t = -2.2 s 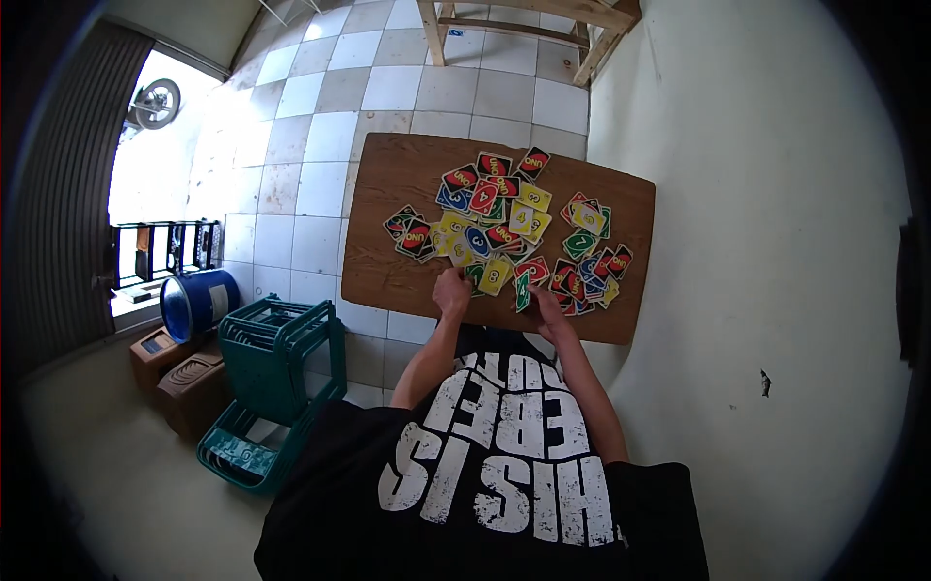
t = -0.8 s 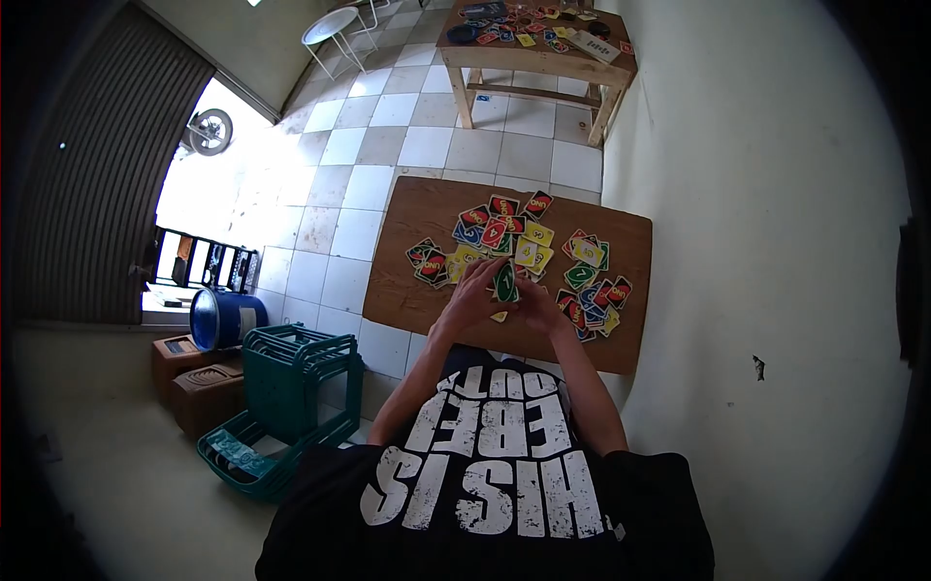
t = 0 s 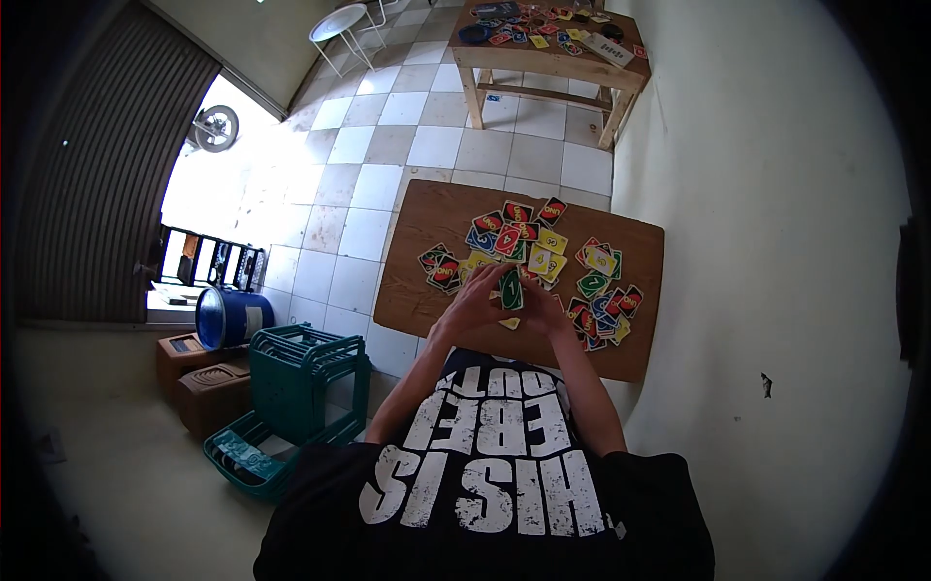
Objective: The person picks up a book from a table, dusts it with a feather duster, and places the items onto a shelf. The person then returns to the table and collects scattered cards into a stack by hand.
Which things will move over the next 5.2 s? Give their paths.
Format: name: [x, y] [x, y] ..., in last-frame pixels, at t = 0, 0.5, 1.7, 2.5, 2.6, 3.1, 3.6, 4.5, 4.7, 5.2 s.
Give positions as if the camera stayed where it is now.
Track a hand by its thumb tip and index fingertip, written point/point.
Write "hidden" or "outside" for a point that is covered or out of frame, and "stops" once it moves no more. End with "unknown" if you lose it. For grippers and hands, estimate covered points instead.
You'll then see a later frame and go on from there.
stack of UNO cards: [511, 289] [505, 287] [575, 321] [501, 272] [504, 271] [512, 289] [521, 299] [552, 334] [553, 347] [543, 326]
red 8 UNO card: hidden hidden [530, 288] [499, 273] [503, 272] [510, 290] [521, 300] hidden hidden hidden
yellow UNO card: [513, 316] [513, 316] [513, 316] [513, 316] [513, 316] [513, 316] [513, 316] [513, 316] [513, 316] [497, 299]
left hand: [516, 314]/[513, 263] [505, 313]/[506, 263] [526, 292]/[518, 291] [499, 276]/[482, 259] [501, 276]/[482, 255] [517, 316]/[510, 258] [527, 322]/[520, 270] [504, 324]/[495, 305] [506, 322]/[501, 307] [495, 310]/[491, 297]
right hand: [524, 279]/[505, 274] [517, 282]/[503, 281] [582, 318]/[577, 315] [515, 269]/[502, 266] [516, 267]/[504, 264] [522, 283]/[507, 275] [532, 293]/[514, 286] [556, 330]/[552, 330] [558, 342]/[554, 342] [548, 323]/[544, 322]

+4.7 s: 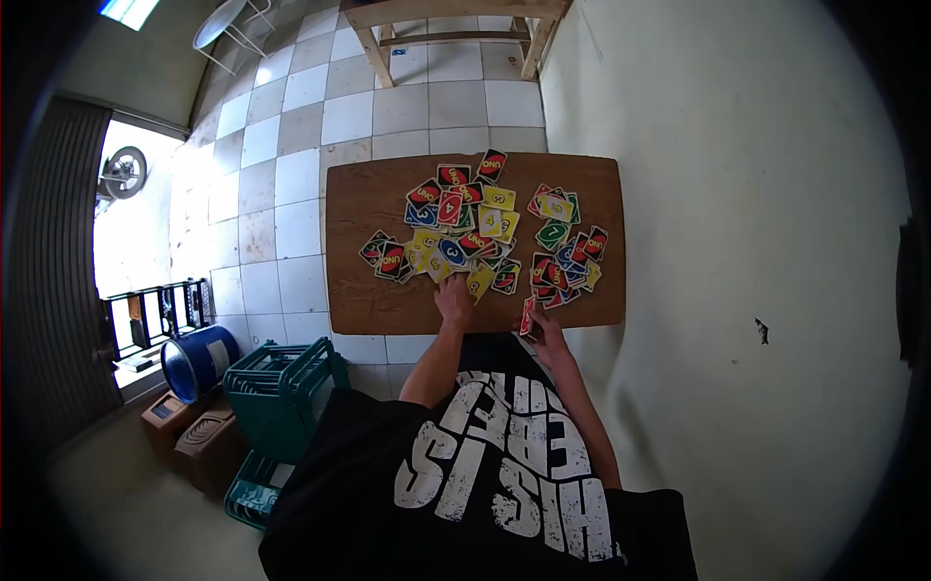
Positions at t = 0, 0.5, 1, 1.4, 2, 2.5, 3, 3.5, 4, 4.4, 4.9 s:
stack of UNO cards: [528, 317] [513, 299] [496, 277] [490, 269] [482, 275] [480, 276] [498, 305] [509, 308] [490, 275] [498, 278] [494, 283]
yellow UNO card: [480, 280] [453, 271] [455, 257] [479, 255] [484, 263] [482, 266] hidden hidden hidden hidden hidden
green 5 UNO card: hidden [459, 297] [459, 297] [459, 297] [459, 297] [459, 297] [459, 297] [457, 285] [485, 276] [496, 281] [494, 286]
left hand: [470, 297]/[461, 282] [455, 287]/[447, 274] [456, 275]/[445, 274] [483, 275]/[464, 248] [486, 304]/[481, 248] [480, 310]/[479, 252] [458, 297]/[445, 279] [454, 285]/[447, 284] [480, 276]/[469, 266] [497, 297]/[490, 250] [496, 312]/[498, 256]
right hand: [533, 311]/[528, 310] [518, 296]/[513, 293] [506, 272]/[496, 270] [501, 265]/[484, 255] [498, 269]/[482, 259] [494, 271]/[480, 265] [500, 294]/[495, 293] [513, 301]/[505, 301] [501, 271]/[492, 266] [510, 273]/[500, 265] [510, 277]/[495, 268]

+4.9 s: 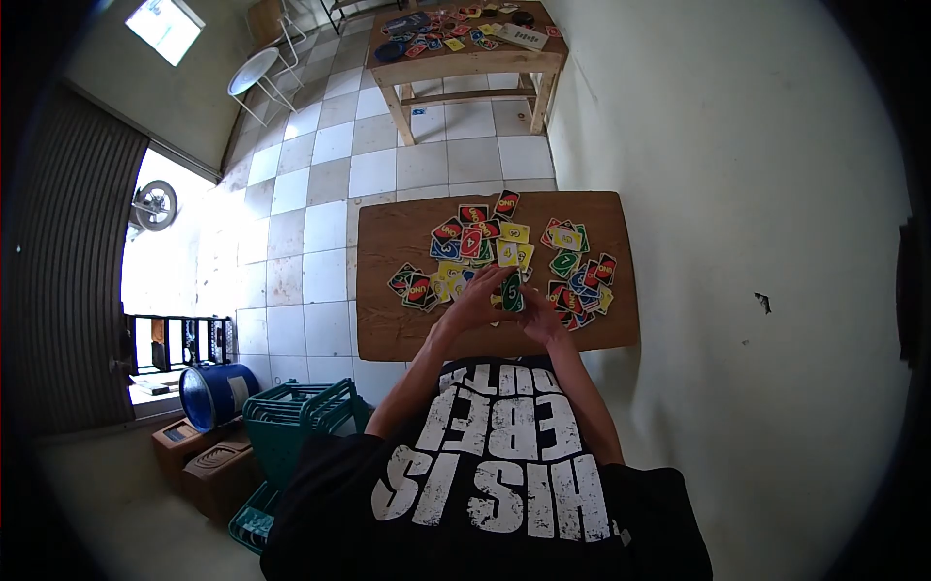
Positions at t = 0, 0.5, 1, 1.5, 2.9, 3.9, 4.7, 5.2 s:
stack of UNO cards: [512, 292] [513, 292] [506, 289] [501, 285] [542, 323] [528, 295] [510, 291] [510, 292]
yellow UNO card: [494, 307] [494, 307] [494, 307] [494, 307] [494, 307] [522, 292] [509, 291] [510, 292]
left hand: [516, 318]/[515, 267] [514, 318]/[512, 266] [513, 314]/[506, 263] [509, 312]/[499, 261] [486, 307]/[484, 300] [520, 294]/[513, 279] [513, 317]/[514, 262] [512, 318]/[513, 266]
right hand: [526, 287]/[513, 280] [528, 282]/[509, 279] [524, 285]/[507, 281] [518, 288]/[502, 287] [549, 316]/[543, 318] [538, 292]/[530, 290] [522, 286]/[514, 281] [520, 287]/[514, 281]

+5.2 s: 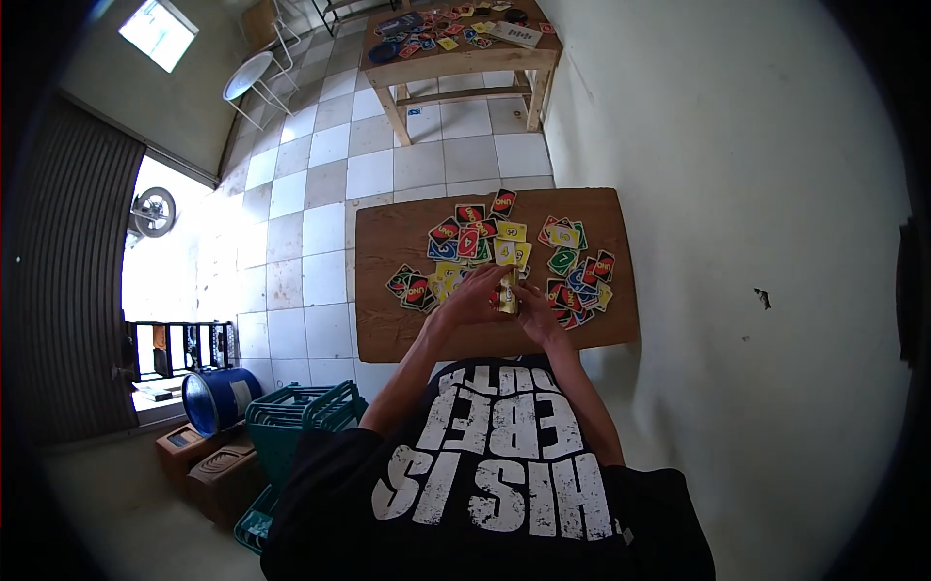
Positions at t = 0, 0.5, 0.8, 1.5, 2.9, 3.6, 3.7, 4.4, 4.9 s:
stack of UNO cards: [508, 292] [512, 293] [512, 295] [511, 290] [565, 315] [567, 291] [557, 283] [531, 278] [534, 285]
black wild UNO card: [524, 297] [524, 297] [524, 297] [524, 297] [524, 297] [523, 285] [528, 283] [529, 279] [532, 286]
left hand: [510, 318]/[510, 265] [515, 318]/[517, 267] [511, 321]/[518, 268] [512, 317]/[514, 262] [523, 303]/[510, 289] [524, 289]/[519, 290] [531, 283]/[527, 281] [534, 297]/[529, 250] [544, 307]/[535, 255]
right hand: [518, 287]/[511, 281] [522, 284]/[515, 278] [523, 285]/[517, 280] [522, 288]/[513, 280] [571, 312]/[567, 312] [576, 288]/[569, 286] [567, 280]/[560, 279] [541, 274]/[536, 272] [547, 279]/[537, 278]

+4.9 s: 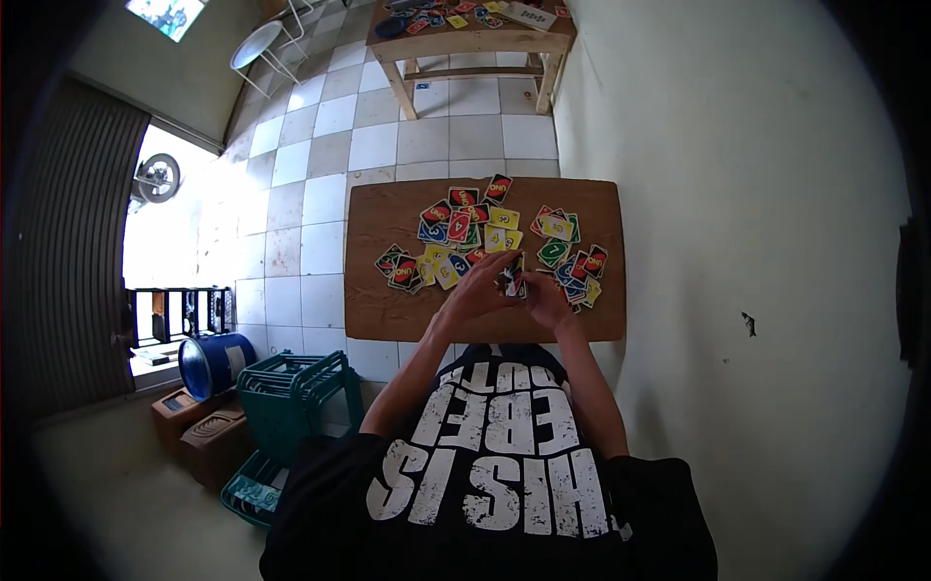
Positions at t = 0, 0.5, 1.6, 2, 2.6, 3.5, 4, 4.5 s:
stack of UNO cards: [514, 280] [524, 275] [528, 273] [550, 294] [552, 298] [464, 268] [450, 281] [449, 283]
green 8 UNO card: [514, 290] [514, 290] [514, 290] [514, 290] [507, 291] [466, 266] [456, 281] [456, 283]
left hand: [521, 303]/[516, 251] [528, 298]/[521, 244] [532, 297]/[528, 246] [517, 297]/[504, 280] [507, 295]/[498, 294] [462, 276]/[447, 259] [450, 308]/[451, 254] [449, 311]/[450, 259]
right hand: [528, 275]/[519, 273] [534, 265]/[523, 267] [538, 270]/[531, 269] [551, 291]/[546, 292] [556, 295]/[552, 293] [479, 265]/[466, 260] [464, 277]/[458, 272] [465, 278]/[457, 274]

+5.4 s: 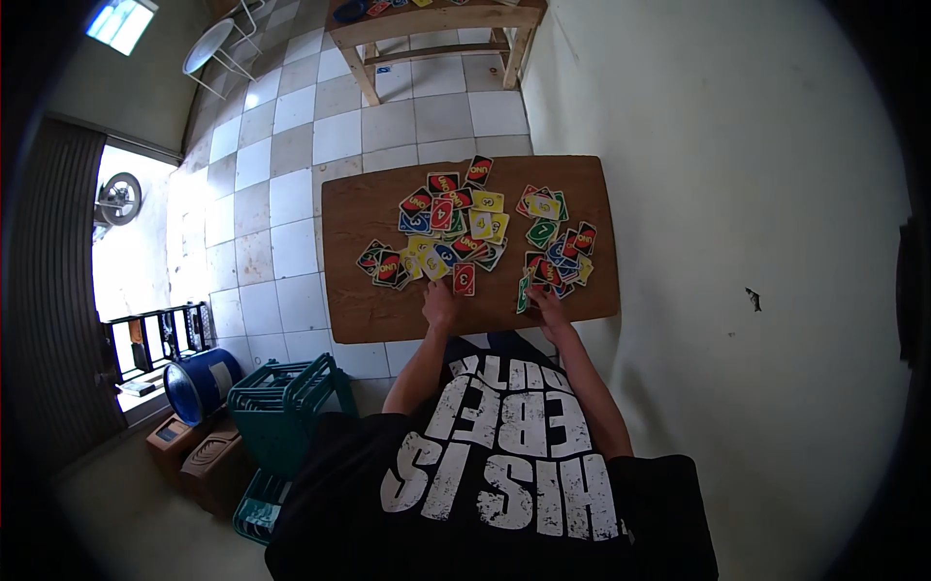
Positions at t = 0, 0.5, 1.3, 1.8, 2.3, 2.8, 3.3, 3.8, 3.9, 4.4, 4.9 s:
stack of UNO cards: [524, 293] [531, 284] [437, 264] [430, 270] [420, 280] [418, 277] [440, 276] [490, 278] [497, 277] [512, 268] [467, 265]
red 3 UNO card: [464, 280] [475, 281] [437, 262] [434, 269] [426, 278] [425, 275] [445, 276] hidden hidden hidden hidden
yellow UNO card: [417, 247] [417, 247] [417, 247] [417, 247] [417, 247] [417, 247] [417, 247] [417, 247] [417, 247] [422, 246] [459, 262]
left hand: [460, 291]/[445, 286] [468, 287]/[463, 290] [437, 283]/[426, 265] [433, 300]/[429, 242] [424, 302]/[423, 248] [427, 301]/[424, 245] [445, 301]/[442, 248] [435, 275]/[418, 257] [433, 267]/[410, 254] [425, 261]/[416, 255] [446, 259]/[436, 244]
right hand: [528, 291]/[523, 292] [534, 278]/[527, 278] [448, 258]/[435, 260] [445, 264]/[435, 258] [434, 264]/[424, 262] [431, 263]/[421, 259] [450, 271]/[442, 267] [496, 274]/[487, 276] [505, 273]/[495, 275] [518, 264]/[509, 266] [477, 255]/[459, 256]

